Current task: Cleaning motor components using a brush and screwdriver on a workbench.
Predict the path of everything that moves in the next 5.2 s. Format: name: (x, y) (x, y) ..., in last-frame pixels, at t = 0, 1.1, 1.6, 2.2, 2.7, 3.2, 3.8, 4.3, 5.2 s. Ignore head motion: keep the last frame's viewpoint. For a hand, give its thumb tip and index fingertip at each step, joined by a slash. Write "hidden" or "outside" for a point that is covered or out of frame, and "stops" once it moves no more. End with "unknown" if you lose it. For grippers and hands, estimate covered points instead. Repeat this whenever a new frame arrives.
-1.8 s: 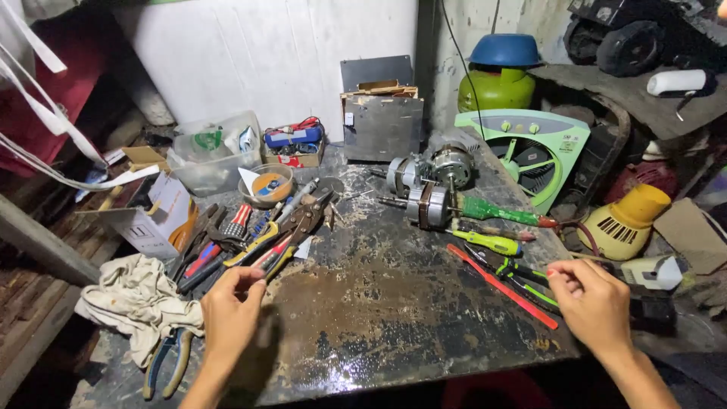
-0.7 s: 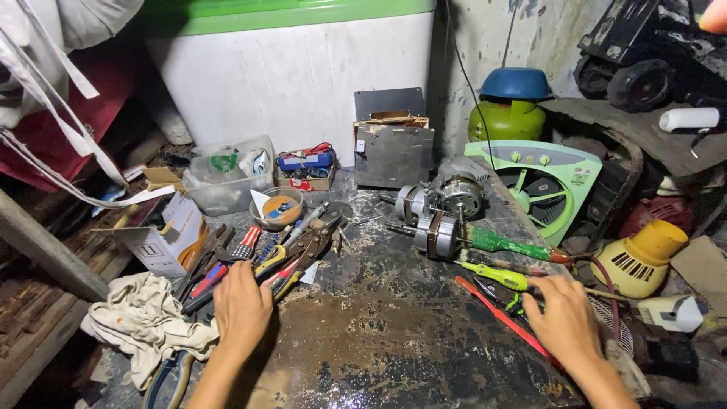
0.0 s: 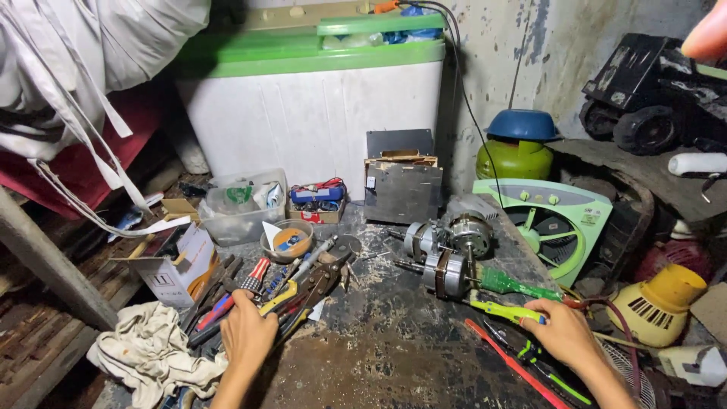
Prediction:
neon yellow-green screwdriver: (503, 310) hidden hidden outside (513, 401) (514, 399) (510, 395) (499, 390) (508, 392)
left hand: (264, 318)/(251, 300) (317, 296)/(312, 281) (402, 305)/(389, 281) (406, 301)/(389, 300) (401, 300)/(387, 315) (402, 304)/(391, 307) (397, 300)/(390, 311) (446, 251)/(436, 256) (447, 260)/(436, 264)

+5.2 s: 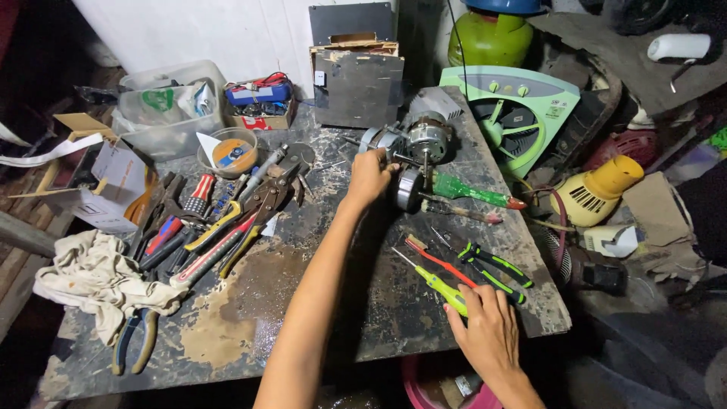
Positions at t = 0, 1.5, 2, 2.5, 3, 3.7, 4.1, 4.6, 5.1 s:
silver electric fan motor with brown band: (403, 187) (399, 188) (399, 188) (399, 188) (394, 188) (395, 188) (395, 185) (381, 203) (357, 228)
left hand: (398, 167)/(386, 171) (351, 212)/(344, 220) (365, 195)/(356, 175) (366, 199)/(361, 169) (346, 202)/(349, 191) (342, 202)/(352, 191) (346, 201)/(349, 197) (358, 234)/(343, 239) (326, 262)/(321, 263)
right hand: (447, 308)/(462, 287) (449, 311)/(451, 297) stops

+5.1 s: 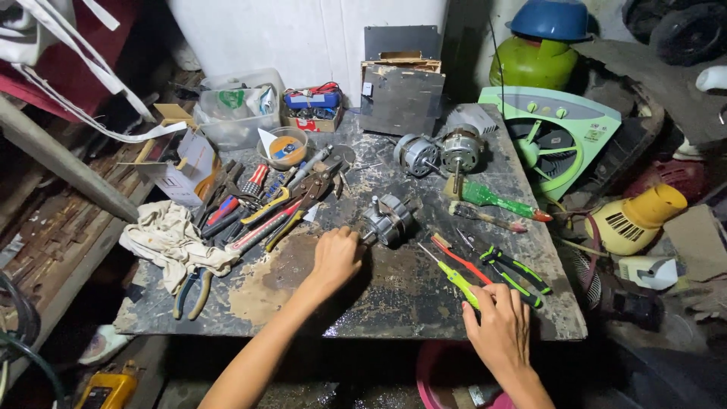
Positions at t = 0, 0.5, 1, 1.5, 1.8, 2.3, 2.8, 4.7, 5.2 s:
silver electric fan motor with brown band: (389, 220) (378, 222) (380, 220) (371, 226) (373, 225) (376, 223) (375, 218) (371, 225) (371, 225)
green paintbrush with red tip: (498, 201) (498, 201) (498, 201) (498, 201) (490, 196) (501, 201) (519, 192) (510, 211) (510, 211)
left hand: (357, 248)/(353, 248) (332, 219)/(339, 220) (376, 205)/(358, 209) (365, 201)/(360, 200) (365, 198)/(356, 198) (371, 193)/(357, 193) (375, 188)/(356, 188) (336, 292)/(329, 276) (320, 289)/(317, 274)
right hand: (468, 306)/(472, 291) (468, 306)/(474, 290) (502, 285)/(508, 274) (498, 274)/(505, 264) (512, 210)/(513, 198) (519, 216)/(523, 206) (541, 197)/(543, 189) unknown

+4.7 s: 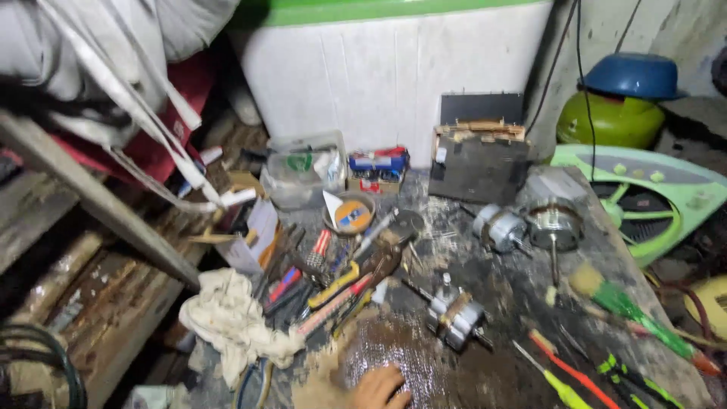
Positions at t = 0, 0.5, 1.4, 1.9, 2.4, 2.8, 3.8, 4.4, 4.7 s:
silver electric fan motor with brown band: (456, 317) (456, 317) (456, 317) (456, 317) (456, 317) (458, 321) (461, 275) stops
green paintbrush with red tip: (632, 314) (632, 314) (657, 332) (664, 340) (664, 340) (650, 334) (593, 341) (580, 320) (554, 303)
left hand: outside/(410, 383) outside/(406, 395) (440, 307)/(452, 302) (443, 251)/(455, 231) (435, 250)/(450, 236) (455, 305)/(459, 298) (458, 258)/(452, 252) stops

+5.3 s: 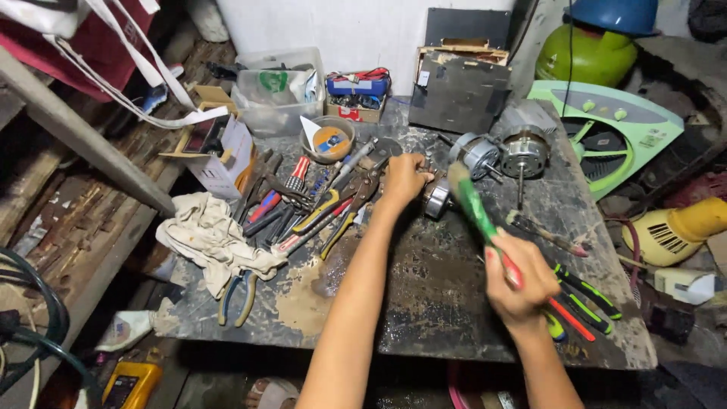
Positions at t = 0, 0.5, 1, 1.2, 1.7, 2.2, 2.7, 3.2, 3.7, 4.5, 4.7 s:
green paintbrush with red tip: (479, 216) (460, 249) (474, 216) (494, 229) (484, 219) (548, 237) (578, 219) (563, 225) stops
left hand: (433, 180)/(424, 177) (426, 179)/(419, 177) (432, 184)/(424, 183) (428, 185)/(424, 179) (401, 195)/(402, 195) (396, 210)/(398, 215) (392, 210)/(401, 207) (407, 209)/(406, 210) (416, 211)/(411, 215) (409, 205)/(408, 200) (404, 213)/(407, 203)
right hand: (483, 250)/(483, 242) (482, 244)/(477, 242) (498, 229)/(495, 226) (522, 239)/(518, 237) (502, 246)/(500, 247) (586, 242)/(598, 239) (623, 238)/(639, 239) (565, 263)/(571, 257) (568, 289)/(564, 287) (564, 299)/(559, 304) (545, 305)/(543, 309)

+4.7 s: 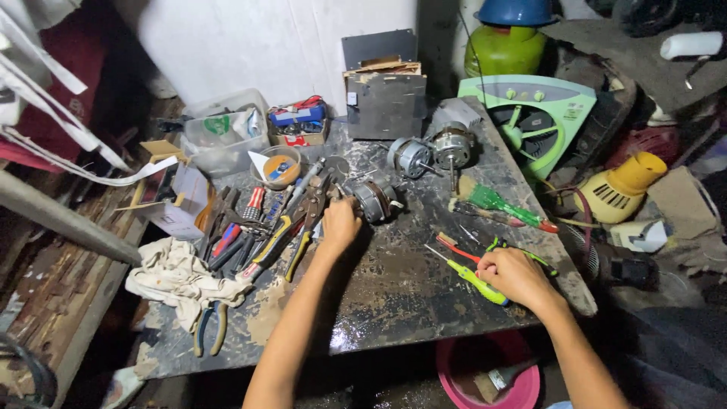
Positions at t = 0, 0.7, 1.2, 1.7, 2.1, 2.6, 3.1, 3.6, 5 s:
silver electric fan motor with brown band: (371, 200) (383, 204) (376, 208) (371, 209) (377, 209) (390, 212) (387, 210) (387, 229) (386, 236)
left hand: (355, 218)/(357, 209) (361, 233)/(361, 219) (356, 226)/(360, 226) (355, 218)/(369, 214) (357, 209)/(356, 211) (378, 182)/(366, 181) (376, 176)/(369, 177) (371, 195)/(369, 189) (370, 220)/(361, 221)
right hand: (481, 273)/(482, 277) (441, 255)/(439, 248) (370, 209)/(376, 181) (360, 207)/(369, 182) (365, 204)/(385, 193) (468, 228)/(470, 214) (488, 216)/(490, 205) (433, 225)/(428, 215) (505, 221)/(508, 215)

